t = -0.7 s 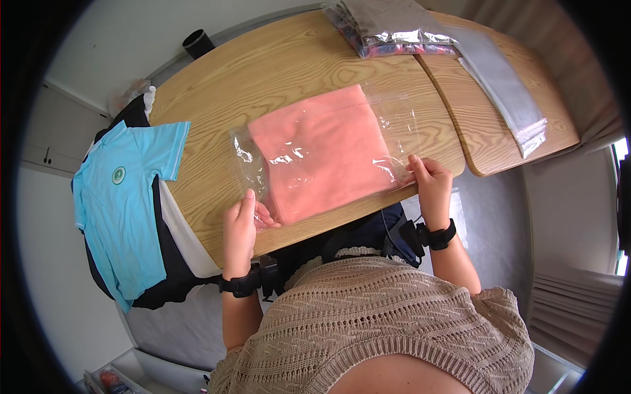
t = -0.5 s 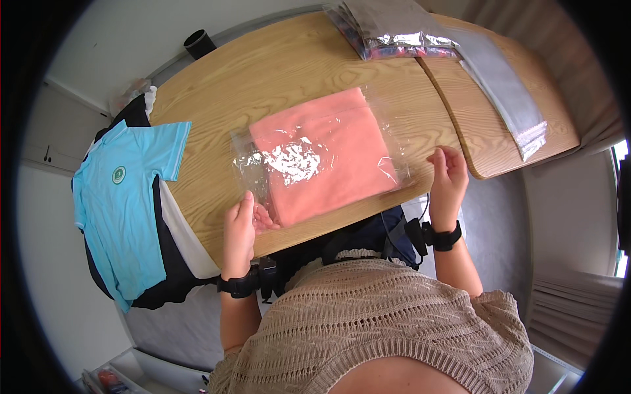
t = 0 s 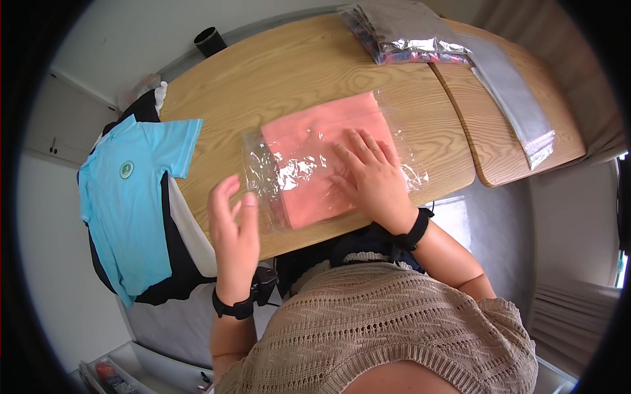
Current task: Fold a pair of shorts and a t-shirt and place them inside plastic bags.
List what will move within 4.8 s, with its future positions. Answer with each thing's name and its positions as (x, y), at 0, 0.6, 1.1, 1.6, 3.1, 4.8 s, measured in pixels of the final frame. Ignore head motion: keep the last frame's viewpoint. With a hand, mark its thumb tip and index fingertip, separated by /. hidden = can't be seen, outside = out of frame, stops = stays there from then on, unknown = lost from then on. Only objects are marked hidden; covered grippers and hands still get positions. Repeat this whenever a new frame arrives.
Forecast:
left hand: (254, 192)/(255, 186) (337, 196)/(327, 146) (336, 195)/(326, 146) (320, 200)/(322, 154) (290, 218)/(287, 193) (256, 168)/(252, 161)
right hand: (337, 174)/(340, 143) (338, 182)/(336, 143) (338, 183)/(337, 145) (345, 179)/(345, 144) (418, 193)/(406, 163) (406, 148)/(404, 135)

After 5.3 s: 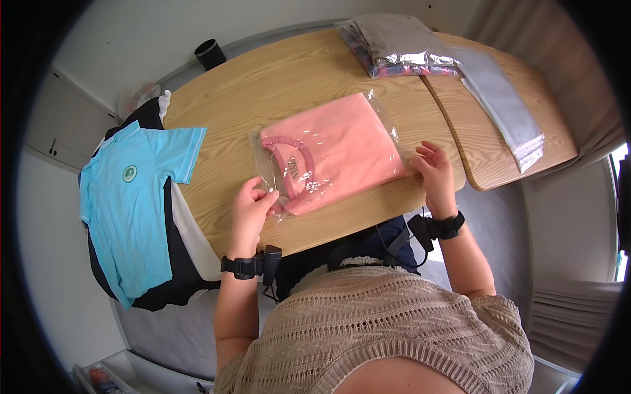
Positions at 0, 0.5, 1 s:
folded pink t-shirt in a clear plastic bag: (331, 155) (332, 148) (372, 147)
left hand: (275, 192)/(265, 178) (280, 184)/(286, 172) (245, 209)/(253, 210)
right hand: (416, 156)/(420, 143) (375, 168)/(347, 171) (418, 129)/(398, 125)

